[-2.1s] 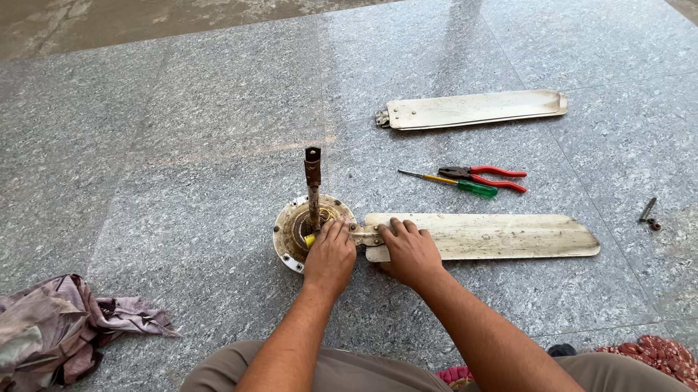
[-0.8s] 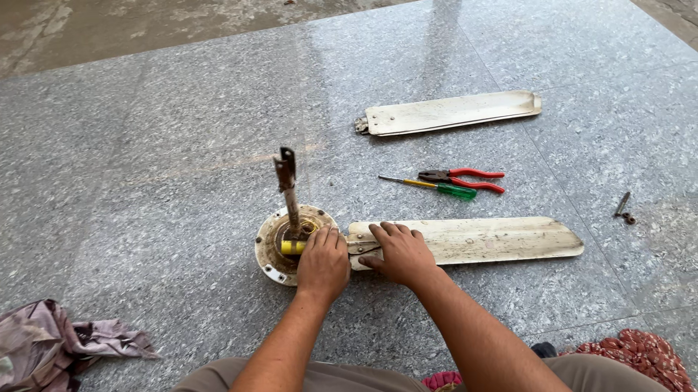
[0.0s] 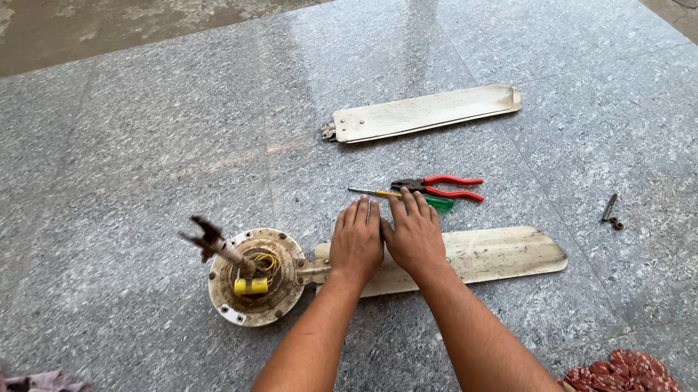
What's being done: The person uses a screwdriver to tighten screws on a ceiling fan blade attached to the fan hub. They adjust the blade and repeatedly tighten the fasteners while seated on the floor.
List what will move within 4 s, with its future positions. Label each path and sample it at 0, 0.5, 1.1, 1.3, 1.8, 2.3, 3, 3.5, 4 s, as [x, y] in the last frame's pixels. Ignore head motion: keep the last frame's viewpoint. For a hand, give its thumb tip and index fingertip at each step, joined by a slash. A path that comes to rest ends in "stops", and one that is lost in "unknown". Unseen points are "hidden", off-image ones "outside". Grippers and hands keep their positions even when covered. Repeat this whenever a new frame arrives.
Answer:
green-handled screwdriver: [395, 196] [395, 195] [390, 209] [380, 216] [337, 243] [301, 256] [303, 246] [308, 241] [301, 248]
left hand: [373, 227]/[371, 201] [385, 207]/[384, 189] [371, 222]/[376, 212] [361, 230]/[364, 218] [324, 250]/[321, 242] [302, 266]/[300, 261] [314, 276]/[313, 261] [296, 269]/[298, 258] [293, 262]/[298, 254]
right hand: [382, 219]/[394, 193] [394, 210]/[404, 190] [407, 214]/[397, 205] [393, 216]/[389, 209] [347, 243]/[354, 212] [320, 230]/[365, 188] [320, 220]/[335, 198] [322, 214]/[335, 209] [318, 220]/[333, 216]

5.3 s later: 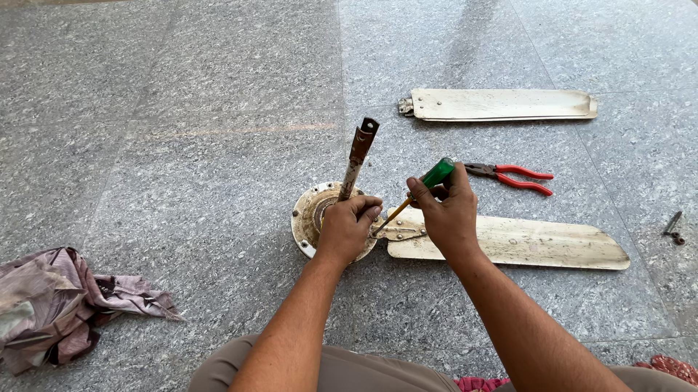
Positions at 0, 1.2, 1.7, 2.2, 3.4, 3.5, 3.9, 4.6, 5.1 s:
green-handled screwdriver: [414, 196] [403, 195] [405, 194] [397, 194] [394, 194] [395, 192] [387, 201] [406, 194] [406, 195]
left hand: [378, 210]/[380, 206] [359, 192]/[332, 201] [352, 191]/[347, 206] [352, 191]/[345, 209] [356, 191]/[351, 207] stops
right hand: [411, 182]/[430, 183] [392, 189]/[415, 186] [395, 186]/[407, 185] [382, 193]/[400, 188] [383, 192]/[386, 182] [387, 191]/[387, 183] [402, 165]/[388, 198] [432, 153]/[418, 172] [433, 155]/[415, 167]

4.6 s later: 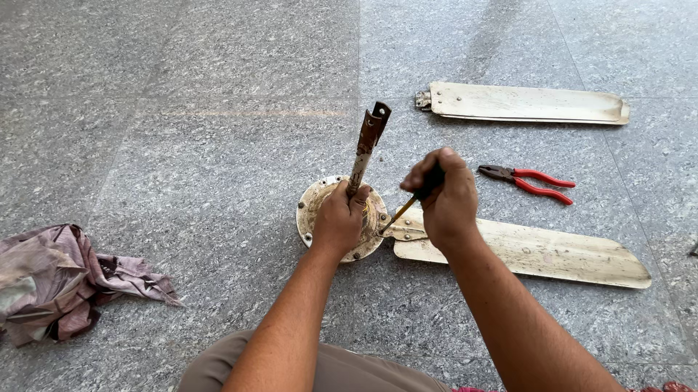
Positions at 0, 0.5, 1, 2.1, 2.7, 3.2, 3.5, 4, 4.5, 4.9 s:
green-handled screwdriver: [418, 194] [418, 195] [419, 199] [398, 213] [396, 204] [403, 202] stops
left hand: [367, 186]/[358, 205] [368, 187]/[357, 205] [366, 187]/[359, 205] [366, 187]/[357, 204] [366, 184]/[354, 202] [368, 195]/[357, 195] [366, 208]/[350, 178] [363, 212]/[328, 182] [363, 212]/[324, 183] [358, 215]/[327, 193]
right hand: [448, 153]/[431, 172] [449, 155]/[429, 167] [458, 152]/[444, 173] [425, 176]/[424, 203] [413, 164]/[408, 175] [413, 170]/[412, 173] [412, 172]/[411, 174] [413, 169]/[411, 172] [413, 171]/[411, 171] [409, 173]/[418, 170]

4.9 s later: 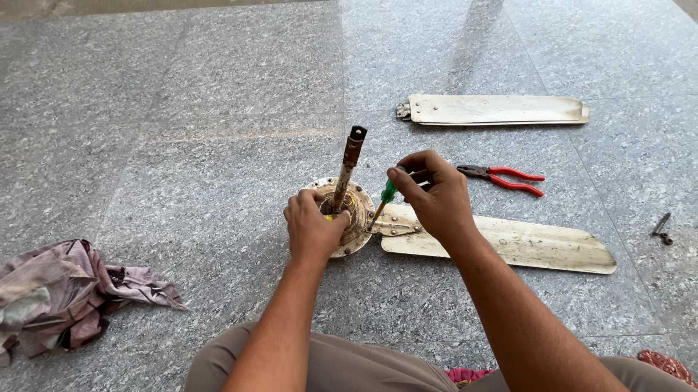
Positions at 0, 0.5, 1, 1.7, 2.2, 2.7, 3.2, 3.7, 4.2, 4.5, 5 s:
left hand: [348, 218]/[318, 199] [382, 203]/[384, 186] [386, 201]/[386, 184] [382, 198]/[384, 183] [377, 195]/[380, 185] [377, 196]/[378, 186] [376, 196]/[378, 185] [374, 198]/[376, 185] [378, 197]/[380, 184] stops
right hand: [390, 172]/[399, 169] [395, 175]/[388, 164] [394, 177]/[396, 161] [396, 170]/[394, 160] [389, 174]/[386, 156] [396, 168]/[388, 151] [390, 171]/[389, 153] [395, 165]/[383, 152] [400, 164]/[388, 149] [395, 170]/[393, 154] [389, 176]/[395, 151]

